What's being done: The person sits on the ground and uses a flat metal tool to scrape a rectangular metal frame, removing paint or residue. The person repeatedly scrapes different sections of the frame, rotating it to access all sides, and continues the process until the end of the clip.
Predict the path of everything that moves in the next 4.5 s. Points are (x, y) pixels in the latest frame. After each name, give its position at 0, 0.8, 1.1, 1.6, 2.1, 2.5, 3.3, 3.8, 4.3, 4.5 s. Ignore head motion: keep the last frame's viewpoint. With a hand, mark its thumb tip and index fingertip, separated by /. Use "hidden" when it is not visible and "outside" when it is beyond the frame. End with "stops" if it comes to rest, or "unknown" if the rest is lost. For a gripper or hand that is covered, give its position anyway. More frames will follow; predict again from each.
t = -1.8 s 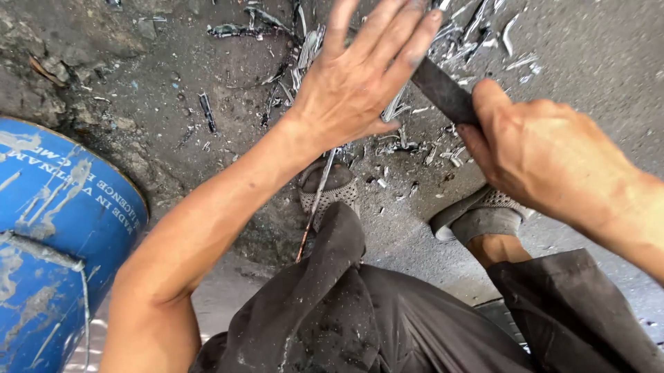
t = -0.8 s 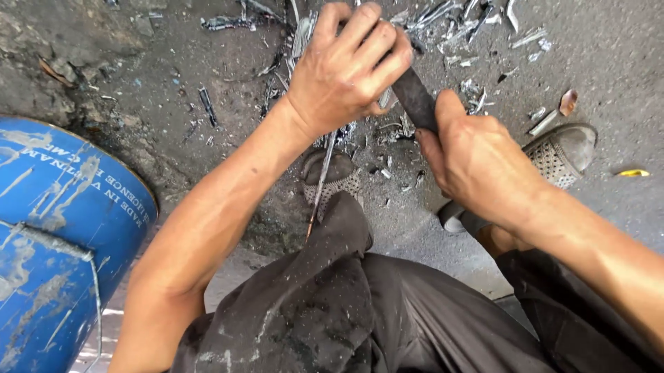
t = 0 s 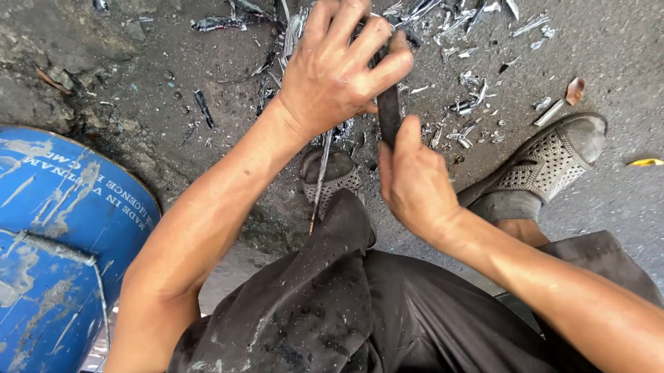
flat metal scraper blade: (390, 112) (393, 130) (389, 132) (372, 134) (377, 132) (403, 130) (456, 104) (454, 96) (402, 124) (457, 118)
paint-coated pronged metal frame with shaft: (334, 114) (342, 89) (351, 85) (364, 88) (364, 85) (367, 83) (342, 79) stops
left hand: (381, 71)/(385, 46) (385, 86)/(403, 76) (390, 87)/(398, 84) (388, 97)/(384, 94) (387, 87)/(385, 93) (344, 68)/(398, 27) (368, 109)/(386, 117) (404, 145)/(413, 127) (363, 127)/(348, 120) (367, 120)/(282, 10)
right hand: (383, 149)/(403, 139) (378, 145)/(390, 126) (378, 148)/(397, 131) (362, 150)/(384, 135) (384, 149)/(394, 137) (427, 146)/(430, 135) (441, 135)/(448, 131) (435, 130)/(442, 125) (392, 146)/(397, 136) (427, 146)/(425, 117)

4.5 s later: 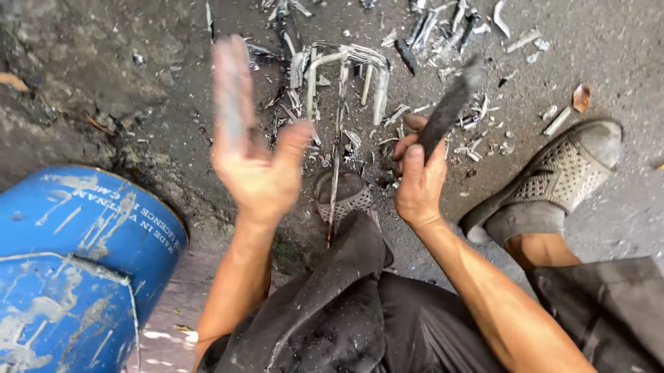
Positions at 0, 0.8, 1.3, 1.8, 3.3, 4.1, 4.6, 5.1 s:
flat metal scraper blade: (442, 116) (367, 127) (357, 121) (370, 127) (379, 123) (477, 92) (443, 70) (463, 61)
paint-coated pronged metal frame with shaft: (342, 93) (339, 89) (338, 87) (339, 89) (338, 88) (339, 96) (351, 93) (360, 95)
left hand: (305, 117)/(225, 38) (340, 23)/outside (325, 15)/(347, 7) (326, 11)/(347, 13) (314, 15)/(342, 18) (308, 20)/(339, 28) (340, 9)/(353, 31) (345, 27)/(336, 24)
right hand: (413, 145)/(413, 120) (367, 155)/(386, 112) (347, 147)/(384, 109) (371, 156)/(382, 115) (384, 150)/(380, 112) (477, 117)/(465, 70) (389, 112)/(430, 68) (414, 94)/(437, 83)

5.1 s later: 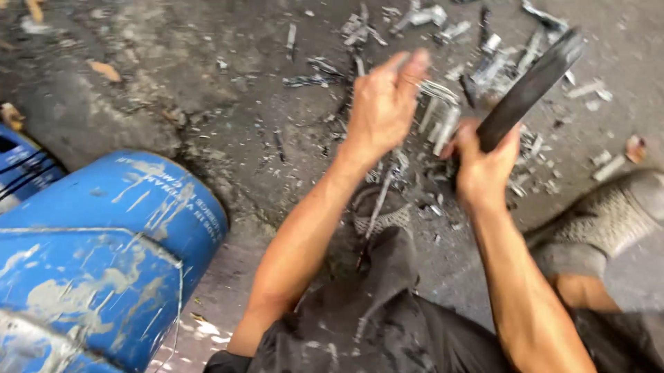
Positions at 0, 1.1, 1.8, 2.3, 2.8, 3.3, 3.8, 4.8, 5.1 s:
flat metal scraper blade: (516, 102) (420, 155) (423, 139) (425, 130) (458, 118) (464, 119) (553, 105) (503, 88) (494, 62)
paint-coated pronged metal frame with shaft: (413, 119) (415, 105) (427, 88) (421, 97) (426, 91) (430, 98) (419, 104) (409, 113) (408, 110)
left hand: (420, 58)/(405, 55) (394, 45)/(425, 70) (430, 83)/(435, 61) (451, 105)/(436, 63) (460, 97)/(442, 58) (449, 63)/(447, 61) (437, 132)/(435, 117) (436, 112)/(455, 124) (431, 109)/(446, 125)
right hand: (464, 126)/(487, 118) (419, 178)/(453, 113) (419, 162)/(453, 110) (425, 154)/(434, 126) (461, 147)/(427, 155) (473, 137)/(432, 132) (567, 134)/(490, 160) (476, 116)/(473, 99) (453, 104)/(450, 92)

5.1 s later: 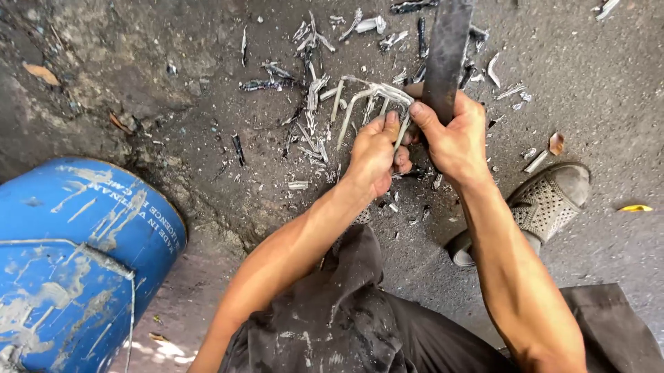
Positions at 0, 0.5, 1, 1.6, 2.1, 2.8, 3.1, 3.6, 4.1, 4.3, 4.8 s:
flat metal scraper blade: (444, 67) (468, 97) (475, 93) (455, 93) (467, 112) (388, 133) (389, 137) (389, 134) (388, 125) (394, 112) (399, 109)
paint-coated pronged metal frame with shaft: (371, 114) (365, 120) (366, 116) (370, 114) (364, 122) (382, 111) (385, 114) (381, 110) (371, 117) stops
left hand: (393, 112)/(407, 127) (388, 135)/(407, 134) (376, 113)/(411, 120) (391, 112)/(406, 131) (381, 144)/(379, 134) (418, 158)/(368, 55) (421, 146)/(376, 90) (413, 148)/(377, 90) (399, 133)/(367, 91) (394, 123)/(364, 97) (405, 119)/(367, 98)
right hand: (411, 105)/(408, 95) (429, 126)/(431, 110) (437, 117)/(438, 103) (422, 122)/(422, 112) (445, 136)/(433, 123) (398, 158)/(414, 106) (394, 155)/(414, 105) (389, 156)/(402, 102) (374, 156)/(403, 96) (386, 137)/(416, 99) (397, 143)/(414, 104)

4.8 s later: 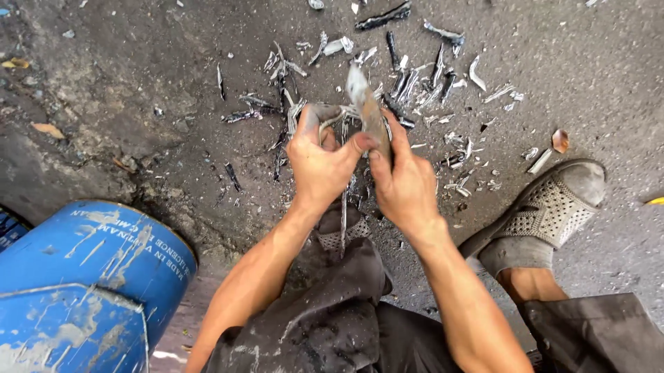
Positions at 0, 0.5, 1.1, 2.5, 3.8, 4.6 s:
flat metal scraper blade: (371, 122) (510, 61) (384, 183) (462, 146) (396, 165) (393, 171)
paint-coated pronged metal frame with shaft: (344, 135) (365, 168) (359, 141) (362, 178) (341, 166) (335, 172)
left hand: (375, 132)/(339, 116) (352, 135)/(355, 135) (323, 111)/(351, 115) (339, 156)/(347, 164) (376, 172)/(326, 164) (368, 177)/(338, 168)
right hand: (373, 155)/(387, 115) (536, 58)/(523, 25) (403, 198)/(409, 131) (499, 193)/(481, 139) (433, 161)/(407, 141) (434, 172)/(429, 166)

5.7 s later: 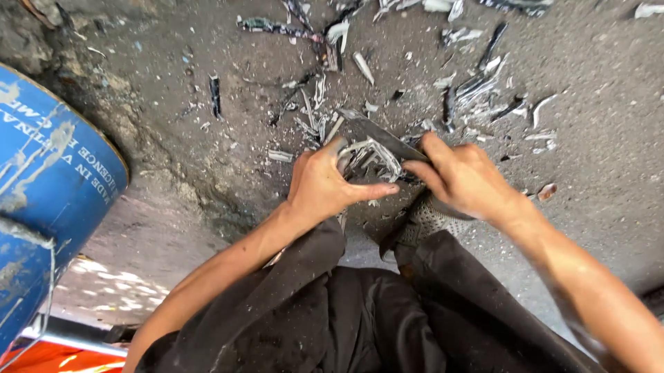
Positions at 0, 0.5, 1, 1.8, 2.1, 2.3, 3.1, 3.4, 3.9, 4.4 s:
flat metal scraper blade: (392, 143) (397, 175) (397, 150) (385, 157) (389, 145) (398, 124) (430, 159) (425, 148) (423, 146) (462, 139)
paint-coated pronged metal frame with shaft: (361, 159) (368, 143) (365, 148) (360, 156) (362, 154) (361, 149) (357, 149) (357, 150) (362, 144) (361, 152)
left hand: (390, 189)/(363, 144) (386, 181)/(356, 151) (387, 182)/(361, 147) (385, 185)/(361, 153) (387, 186)/(364, 148) (387, 182)/(367, 144) (385, 179)/(360, 143) (385, 179)/(361, 147) (386, 177)/(358, 142) (346, 161)/(329, 137)
right hand: (410, 167)/(429, 158) (465, 185)/(445, 170) (420, 165)/(437, 166) (429, 161)/(429, 156) (404, 159)/(424, 165) (404, 165)/(417, 149) (494, 166)/(472, 152) (494, 136)/(467, 141) (433, 179)/(446, 177) (452, 184)/(447, 179)

